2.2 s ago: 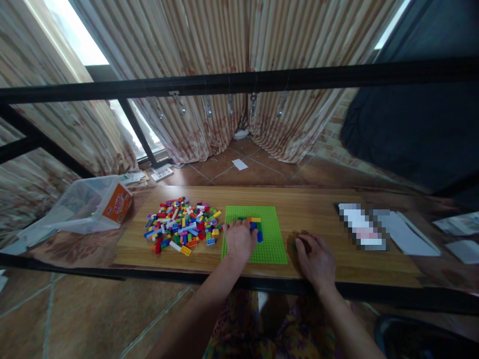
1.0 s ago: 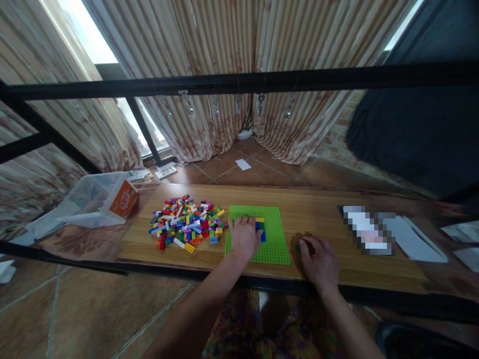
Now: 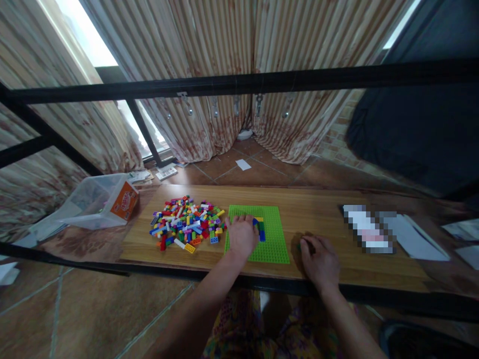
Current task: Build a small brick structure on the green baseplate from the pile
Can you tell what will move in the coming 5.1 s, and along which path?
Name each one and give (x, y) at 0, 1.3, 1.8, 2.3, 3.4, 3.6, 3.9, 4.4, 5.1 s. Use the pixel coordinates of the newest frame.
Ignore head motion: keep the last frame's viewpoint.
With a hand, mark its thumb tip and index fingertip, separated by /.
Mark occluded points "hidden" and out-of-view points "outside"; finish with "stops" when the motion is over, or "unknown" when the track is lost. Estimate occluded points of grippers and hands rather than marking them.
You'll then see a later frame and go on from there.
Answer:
left hand: (253, 227)/(254, 223) (257, 233)/(256, 225) (262, 236)/(258, 226) (259, 236)/(258, 229) (222, 253)/(228, 241) (210, 254)/(215, 244) (207, 250)/(211, 243) (219, 241)/(215, 237) (216, 236)/(215, 229)

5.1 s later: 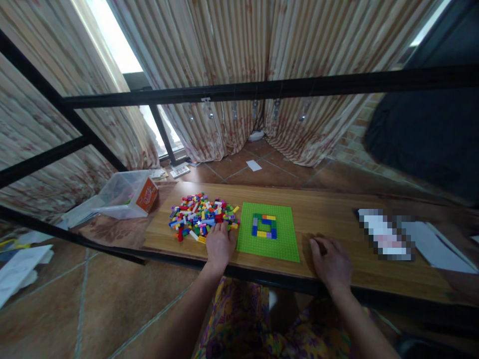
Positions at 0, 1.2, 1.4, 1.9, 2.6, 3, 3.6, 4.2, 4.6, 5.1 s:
light blue brick: hidden (227, 237) (224, 236) (224, 234) (264, 227) (265, 227) (264, 225) (268, 230) (269, 231) hidden
left hand: (229, 231)/(228, 225) (227, 236)/(229, 226) (227, 238)/(228, 226) (226, 235)/(228, 225) (264, 231)/(269, 218) (265, 224)/(268, 217) (265, 222)/(268, 221) (261, 230)/(268, 228) (269, 236)/(270, 231) (280, 254)/(273, 238)
right hand: (312, 242)/(315, 240) (313, 242)/(315, 241) (329, 242)/(320, 240) (309, 246)/(313, 242) (314, 246)/(313, 244) stops

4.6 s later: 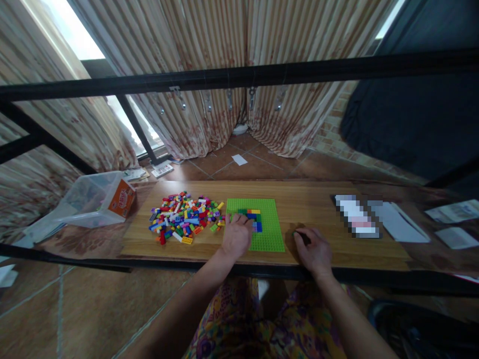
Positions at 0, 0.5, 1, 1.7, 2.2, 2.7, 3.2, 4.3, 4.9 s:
yellow brick: (187, 240) (187, 240) (187, 240) (188, 241) (189, 241) (214, 233) (245, 217) (253, 220) (255, 221)
left hand: (254, 229)/(254, 225) (265, 246)/(258, 231) (264, 245)/(259, 234) (209, 251)/(208, 238) (190, 246)/(186, 238) (213, 238)/(213, 238) (243, 222)/(247, 216) (248, 222)/(252, 223) (247, 223)/(255, 218)

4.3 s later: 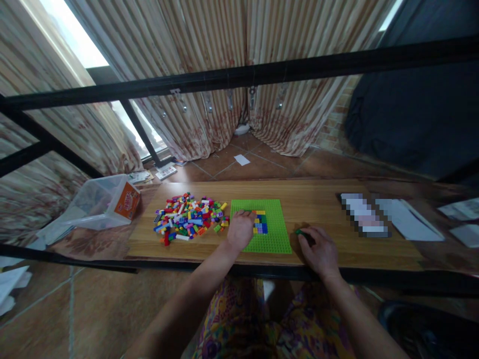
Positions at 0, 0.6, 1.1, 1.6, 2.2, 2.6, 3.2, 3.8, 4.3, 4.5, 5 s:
dark green brick: (298, 232) (298, 232) (299, 232) (298, 232) (300, 234) (298, 235) (298, 236) (296, 235) (263, 221) (252, 219) (253, 219)
left hand: (251, 222)/(255, 223) (251, 223)/(258, 219) (266, 235)/(264, 225) (262, 234)/(264, 225) (231, 236)/(234, 222) (234, 239)/(236, 226) (257, 230)/(256, 219) (257, 230)/(258, 220) (239, 227)/(239, 210) (237, 228)/(240, 211) (238, 228)/(243, 213)
right hand: (301, 236)/(300, 232) (301, 235)/(300, 232) (301, 236)/(300, 232) (301, 236)/(300, 232) (300, 238)/(300, 227) (297, 242)/(296, 227) (299, 243)/(294, 230) (295, 242)/(295, 233) (262, 227)/(263, 217) (251, 224)/(251, 215) (253, 223)/(254, 215)

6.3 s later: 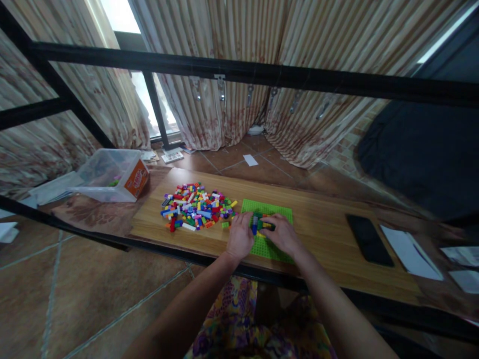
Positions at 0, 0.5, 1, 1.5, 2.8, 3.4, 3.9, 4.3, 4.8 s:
left hand: (247, 229)/(255, 215) (248, 229)/(258, 221) (251, 230)/(260, 226) (249, 229)/(258, 225) (256, 236)/(264, 232) (259, 238)/(265, 234) (221, 239)/(229, 232) (203, 234)/(207, 233) (203, 235)/(209, 234)
right hand: (261, 230)/(260, 222) (262, 230)/(260, 222) (263, 228)/(259, 225) (261, 229)/(258, 222) (267, 222)/(259, 223) (267, 229)/(259, 230) (246, 230)/(240, 229) (230, 221)/(225, 220) (223, 213)/(221, 214)

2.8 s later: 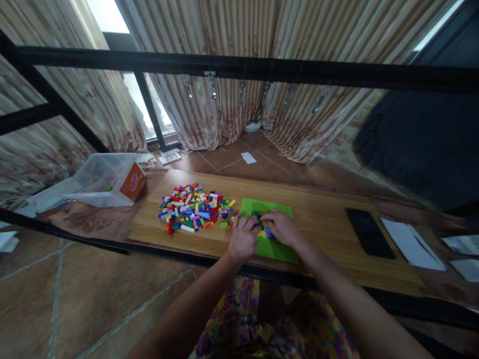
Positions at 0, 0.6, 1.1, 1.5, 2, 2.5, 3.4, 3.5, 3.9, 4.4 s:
small pale brick: hidden hidden hidden hidden (221, 214) (246, 233) (263, 225) (262, 225) (263, 226) (260, 229)
left hand: (255, 235)/(264, 231) (258, 237)/(264, 232) (220, 240)/(228, 232) (201, 235)/(206, 235) stops
right hand: (266, 220)/(258, 222) (266, 228)/(259, 228) (245, 229)/(239, 229) (229, 221)/(224, 220) (221, 213)/(219, 214) (247, 234)/(245, 229) (262, 228)/(261, 227) stops

